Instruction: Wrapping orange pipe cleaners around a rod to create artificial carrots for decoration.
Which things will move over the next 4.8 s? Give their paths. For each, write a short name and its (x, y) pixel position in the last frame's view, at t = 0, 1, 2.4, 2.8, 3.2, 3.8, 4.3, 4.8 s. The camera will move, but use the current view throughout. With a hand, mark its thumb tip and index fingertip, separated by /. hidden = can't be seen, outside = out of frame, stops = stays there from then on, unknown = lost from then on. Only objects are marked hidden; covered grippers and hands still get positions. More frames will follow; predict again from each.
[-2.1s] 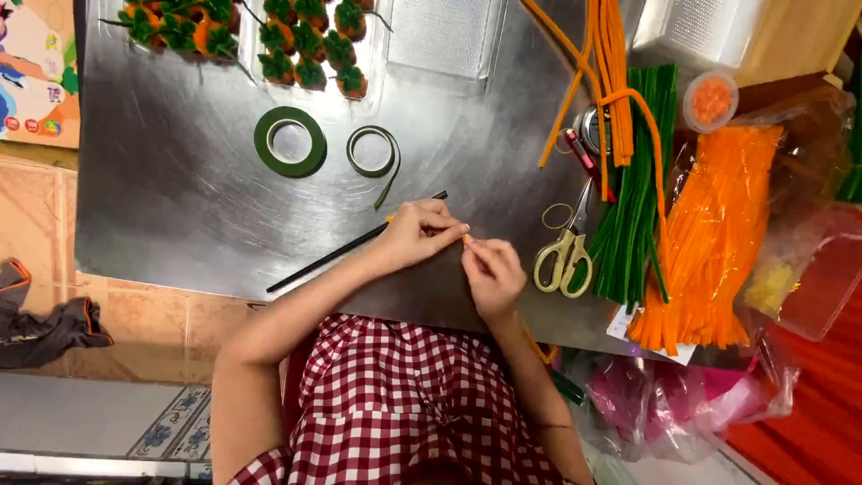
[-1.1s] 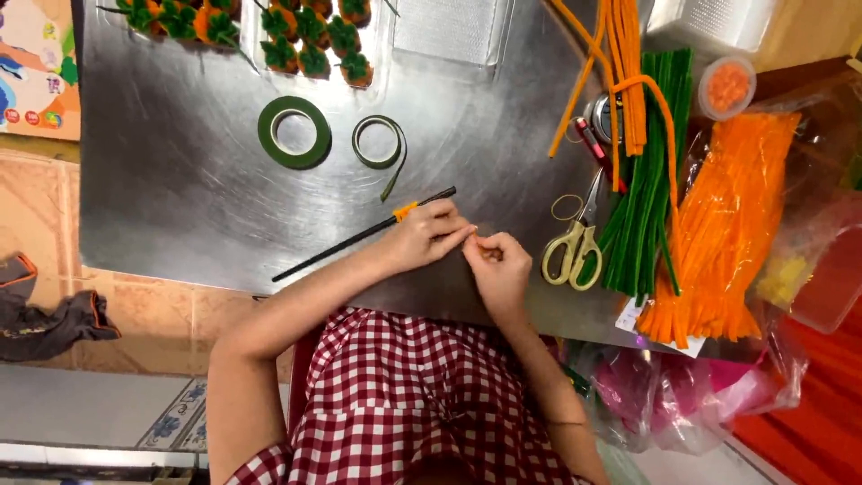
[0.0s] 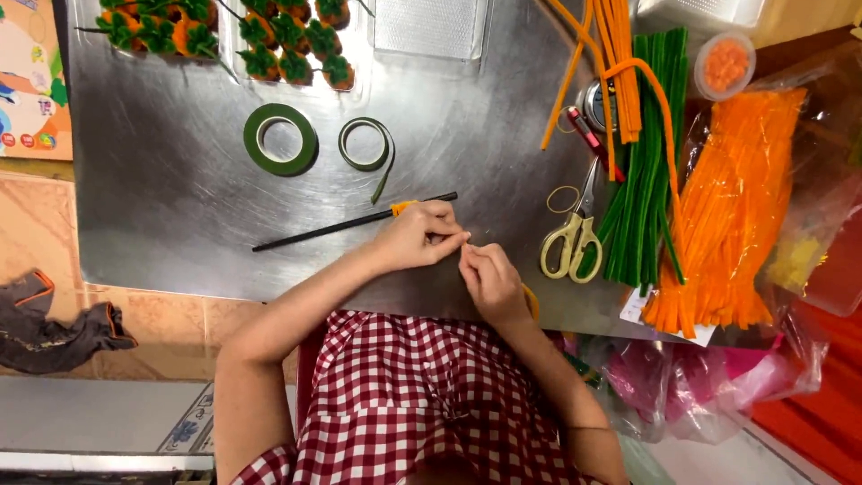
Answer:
thin black rod: (356, 222) (369, 227) (357, 224) (353, 223) (362, 226) (360, 218) (366, 232) (365, 248)
left hand: (464, 237)/(463, 242) (464, 236)/(453, 238) (458, 227)/(465, 235) (452, 226)/(462, 234) (465, 241)/(467, 241) (462, 241)/(465, 236) (411, 220)/(416, 200) (422, 237)/(412, 222)
right hand: (465, 251)/(465, 255) (463, 253)/(463, 250) (469, 253)/(467, 246) (476, 249)/(466, 240) (474, 240)/(474, 243) (468, 245)/(468, 238) (474, 251)/(461, 238) (465, 275)/(462, 263)

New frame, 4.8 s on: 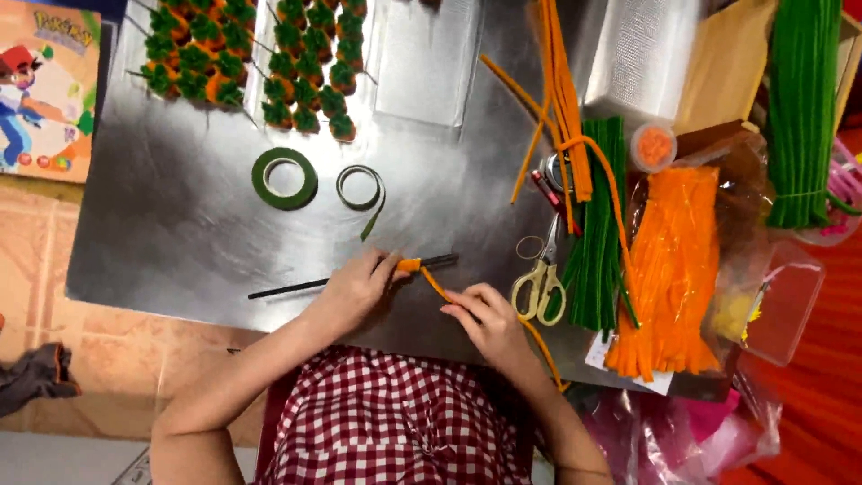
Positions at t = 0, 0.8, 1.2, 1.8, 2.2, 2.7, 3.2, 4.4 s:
thin black rod: (353, 278) (366, 335) (391, 346) (377, 332) (379, 333) (389, 329) (393, 316) (396, 188)
orange pipe cleaner: (434, 283) (417, 319) (436, 345) (444, 337) (448, 344) (453, 339) (448, 309) (469, 194)
left hand: (407, 271)/(399, 256) (401, 336)/(398, 328) (419, 358)/(428, 342) (420, 340)/(422, 330) (425, 339)/(420, 336) (435, 331)/(445, 331) (426, 313)/(460, 304) (447, 195)/(470, 186)
right hand: (447, 306)/(444, 294) (432, 316)/(428, 294) (465, 359)/(457, 341) (455, 357)/(456, 349) (458, 370)/(459, 361) (454, 353)/(477, 361) (451, 319)/(458, 262) (478, 150)/(478, 153)

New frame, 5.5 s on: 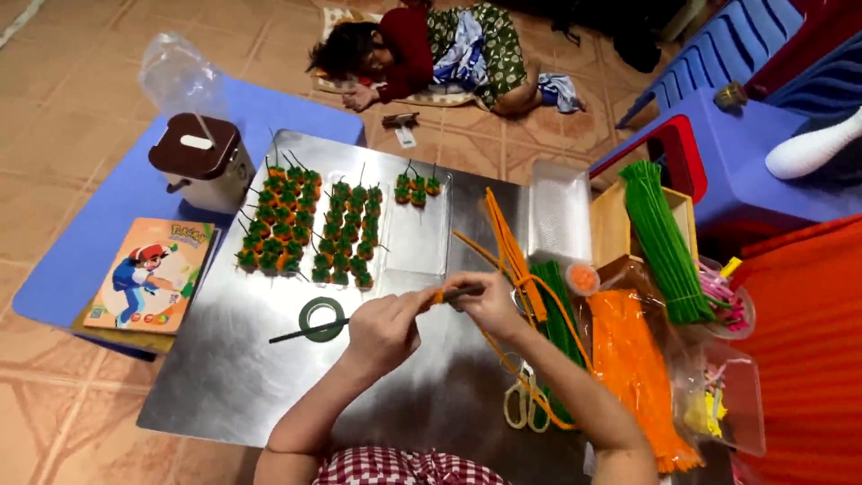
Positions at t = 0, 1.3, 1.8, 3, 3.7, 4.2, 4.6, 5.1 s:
thin black rod: (376, 315) (439, 357) (435, 365) (434, 366) (431, 370) (431, 366) (429, 362) (411, 358)
orange pipe cleaner: (439, 296) (476, 355) (469, 353) (487, 365) (490, 378) (491, 371) (488, 365) (483, 359)
left hand: (421, 299)/(439, 290) (470, 355)/(485, 353) (472, 356)/(479, 317) (473, 362)/(484, 349) (477, 375)/(488, 364) (475, 366)/(494, 355) (472, 359)/(489, 353) (463, 357)/(475, 353)
right hand: (442, 294)/(440, 293) (492, 346)/(488, 338) (472, 353)/(472, 363) (489, 368)/(486, 362) (491, 374)/(486, 382) (490, 372)/(482, 383) (488, 372)/(482, 371) (509, 359)/(504, 357)

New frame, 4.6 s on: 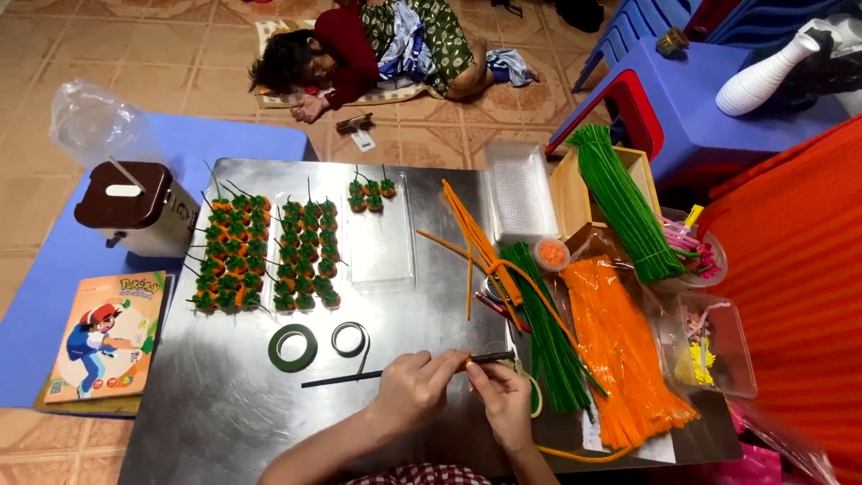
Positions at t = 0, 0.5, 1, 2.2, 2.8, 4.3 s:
thin black rod: (407, 370) (385, 371) (389, 375) (395, 383) (371, 376) (407, 406)
orange pipe cleaner: (467, 361) (458, 358) (445, 357) (463, 389) (447, 353) (474, 426)
left hand: (446, 360)/(463, 351) (438, 360)/(449, 353) (424, 361)/(438, 343) (444, 382)/(453, 380) (418, 359)/(440, 346) (428, 432)/(478, 429)
right hand: (471, 367)/(466, 367) (484, 353)/(479, 352) (443, 373)/(447, 369) (464, 370)/(466, 379) (462, 351)/(462, 350) (473, 426)/(476, 422)

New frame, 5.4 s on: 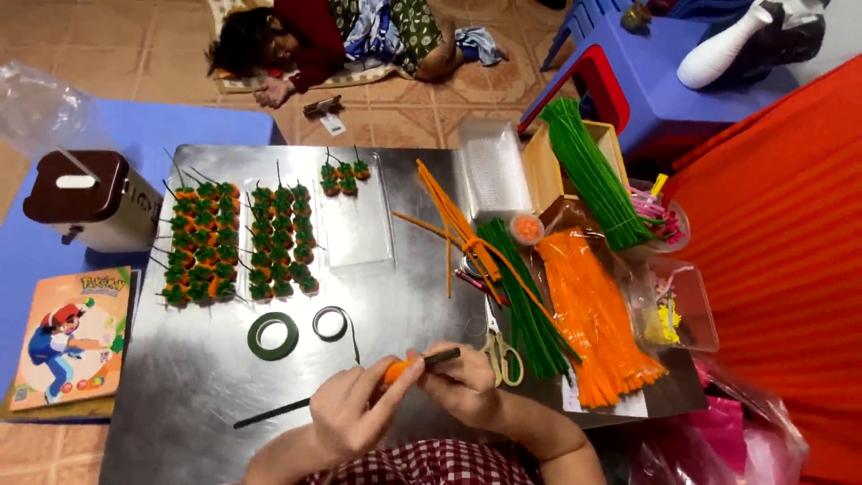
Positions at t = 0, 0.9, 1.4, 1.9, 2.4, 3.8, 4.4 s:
thin black rod: (347, 389) (385, 361) (357, 349) (376, 375) (366, 367) (348, 412) (368, 425)
orange pipe cleaner: (397, 370) (436, 345) (400, 324) (437, 373) (412, 351) (413, 407) (412, 396)
left hand: (395, 376)/(416, 362) (396, 373)/(429, 342) (385, 331)/(416, 307) (398, 383)/(448, 363) (400, 353)/(424, 328) (363, 431)/(418, 405) (372, 440)/(414, 375)
right hand: (410, 375)/(413, 369) (462, 353)/(446, 336) (423, 332)/(422, 324) (451, 353)/(446, 359) (419, 345)/(424, 365) (414, 385)/(414, 390) (406, 412)/(405, 409)

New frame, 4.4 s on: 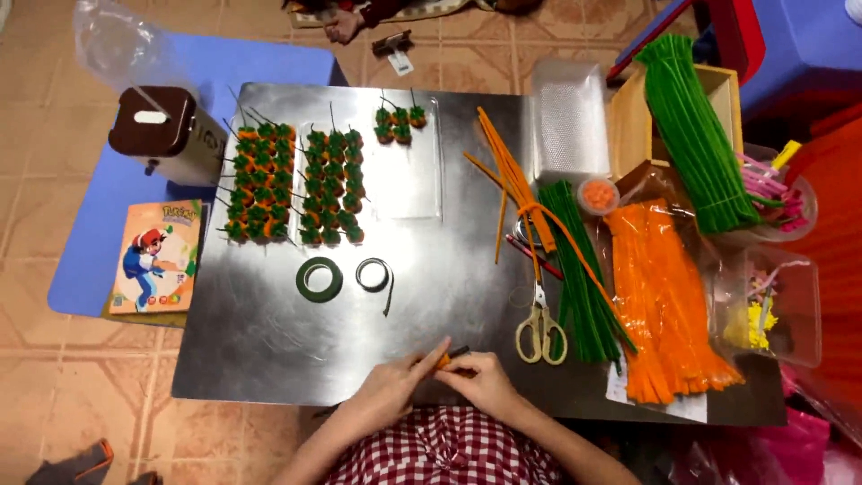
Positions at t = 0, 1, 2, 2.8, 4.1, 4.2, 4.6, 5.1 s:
thin black rod: (397, 381) (408, 399) (420, 373) (383, 375) (402, 412) (400, 405) (382, 410) (395, 403)
orange pipe cleaner: (443, 361) (445, 389) (465, 353) (436, 341) (438, 404) (433, 405) (420, 408) (435, 398)
left hand: (401, 395)/(447, 342) (435, 392)/(455, 392) (443, 370)/(458, 346) (409, 355)/(421, 334) (425, 417)/(424, 406) (415, 412)/(417, 399) (406, 415)/(404, 409) (416, 405)/(418, 396)
right hand: (435, 376)/(434, 373) (452, 371)/(453, 380) (468, 358)/(472, 357) (458, 357)/(451, 352) (458, 404)/(455, 395) (452, 411)/(448, 401) (436, 409)/(432, 401) (449, 400)/(446, 390)

